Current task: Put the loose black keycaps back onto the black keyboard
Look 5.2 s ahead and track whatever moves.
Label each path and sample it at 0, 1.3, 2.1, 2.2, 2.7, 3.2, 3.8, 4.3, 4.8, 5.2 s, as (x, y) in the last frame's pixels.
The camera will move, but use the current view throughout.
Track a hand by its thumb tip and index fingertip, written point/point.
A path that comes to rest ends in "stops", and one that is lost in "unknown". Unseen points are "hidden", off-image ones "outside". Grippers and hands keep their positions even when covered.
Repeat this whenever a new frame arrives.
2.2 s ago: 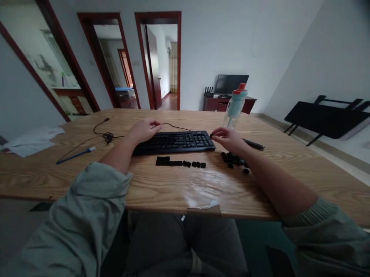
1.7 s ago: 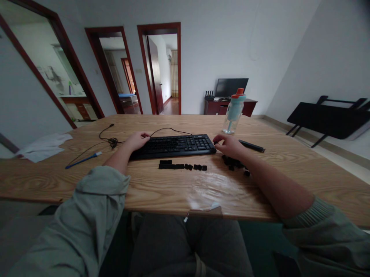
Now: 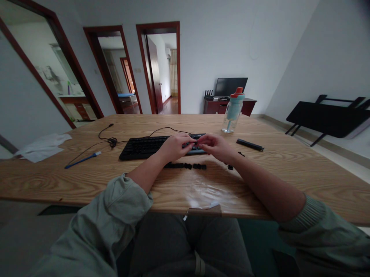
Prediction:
black keycap: (195, 143) (200, 136) (202, 136) (202, 136) (204, 132) (192, 129) (196, 136) stops
left hand: (193, 145)/(197, 143) (201, 136)/(198, 136) (204, 135)/(198, 130) (205, 134)/(199, 131) (206, 135)/(204, 134) (186, 127)/(182, 124) (163, 129)/(163, 130) (164, 130)/(163, 130) stops
right hand: (197, 147)/(197, 144) (208, 138)/(206, 133) (204, 140)/(202, 138) (205, 139)/(204, 137) (206, 136)/(205, 133) (194, 133)/(193, 130) (200, 138)/(197, 137) stops

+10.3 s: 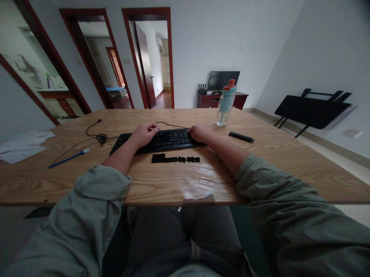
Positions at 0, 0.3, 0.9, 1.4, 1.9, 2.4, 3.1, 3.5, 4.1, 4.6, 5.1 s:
black keycap: hidden hidden hidden (216, 149) (200, 137) (185, 139) (168, 150) (167, 156) stops
left hand: (160, 128)/(159, 131) (158, 128)/(157, 131) (159, 130)/(159, 132) (162, 131)/(161, 133) (175, 136)/(174, 133) (185, 143)/(187, 139) (168, 151)/(168, 151) (166, 156)/(166, 155) (167, 156)/(168, 155) (167, 157)/(166, 157) (172, 147)/(169, 149)
right hand: (190, 133)/(188, 134) (194, 131)/(189, 130) (197, 128)/(191, 128) (216, 151)/(215, 149) (200, 139)/(198, 139) (185, 138)/(184, 143) (191, 142)/(191, 146) (190, 144)/(190, 147) (196, 136)/(197, 140) (204, 135)/(203, 137) (211, 149)/(208, 148)

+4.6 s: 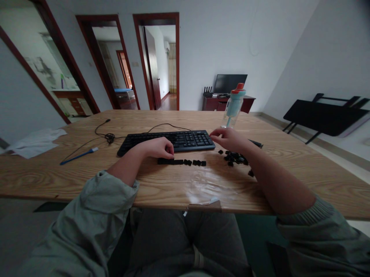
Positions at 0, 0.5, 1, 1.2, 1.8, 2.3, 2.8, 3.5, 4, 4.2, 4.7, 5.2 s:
black keycap: (221, 152) (216, 149) (194, 144) (194, 146) (189, 148) (187, 153) (184, 145) (204, 131) (203, 133) stops
left hand: (173, 158)/(171, 158) (178, 149)/(175, 150) (192, 151)/(194, 143) (192, 152)/(195, 145) (192, 155)/(187, 151) (188, 159)/(185, 156) (189, 151)/(186, 146) (158, 130)/(159, 125) (159, 131)/(159, 128) (159, 131)/(160, 129) stops
right hand: (211, 138)/(210, 140) (218, 153)/(215, 152) (196, 146)/(195, 140) (194, 148)/(193, 142) (189, 153)/(190, 148) (186, 154)/(192, 154) (191, 152)/(183, 148) (204, 131)/(202, 130) (204, 133)/(201, 134) (204, 134)/(202, 134) (203, 133)/(202, 133) (206, 136)/(202, 135)

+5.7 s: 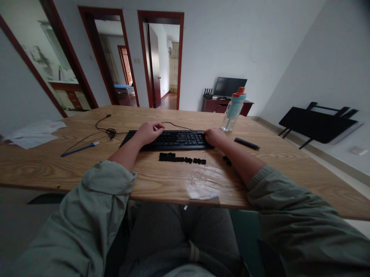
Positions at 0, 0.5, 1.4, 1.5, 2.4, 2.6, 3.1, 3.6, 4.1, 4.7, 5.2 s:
black keycap: hidden hidden hidden hidden (224, 159) (223, 158) (199, 140) (196, 138) (204, 131) (185, 128) (200, 126)
left hand: (163, 130)/(163, 130) (164, 131)/(165, 131) (164, 132)/(164, 132) (164, 133)/(165, 133) (180, 139)/(180, 138) (180, 139)/(181, 138) (201, 145)/(203, 140) (195, 142)/(198, 137) (189, 130)/(182, 132) (188, 128)/(184, 133) (181, 127)/(181, 129)
right hand: (207, 136)/(202, 134) (205, 138)/(201, 135) (207, 137)/(201, 135) (209, 134)/(203, 132) (227, 168)/(228, 165) (226, 165)/(226, 163) (200, 143)/(197, 142) (200, 142)/(196, 140) (205, 135)/(203, 130) (189, 131)/(183, 129) (201, 126)/(200, 127)

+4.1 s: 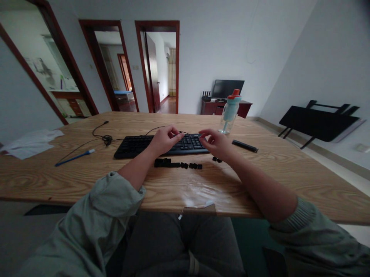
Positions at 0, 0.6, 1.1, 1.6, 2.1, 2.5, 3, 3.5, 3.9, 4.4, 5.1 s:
black keycap: (200, 135) (180, 133) (197, 130) (180, 134) (181, 133) (180, 132) (181, 132) (197, 135) (197, 136) (197, 137) hidden
left hand: (184, 135)/(178, 137) (183, 132)/(179, 138) (176, 132)/(176, 134) (180, 137)/(181, 134) (180, 137)/(180, 133) (179, 135)/(178, 134) (179, 136)/(180, 133) (169, 132)/(170, 128) stops
right hand: (201, 140)/(198, 134) (184, 136)/(178, 133) (197, 130)/(196, 131) (181, 134)/(182, 136) (180, 136)/(183, 135) (182, 135)/(181, 135) (182, 132)/(182, 131) (199, 137)/(197, 136) (199, 137)/(196, 137) (200, 140)/(196, 139) (202, 136)/(198, 133)

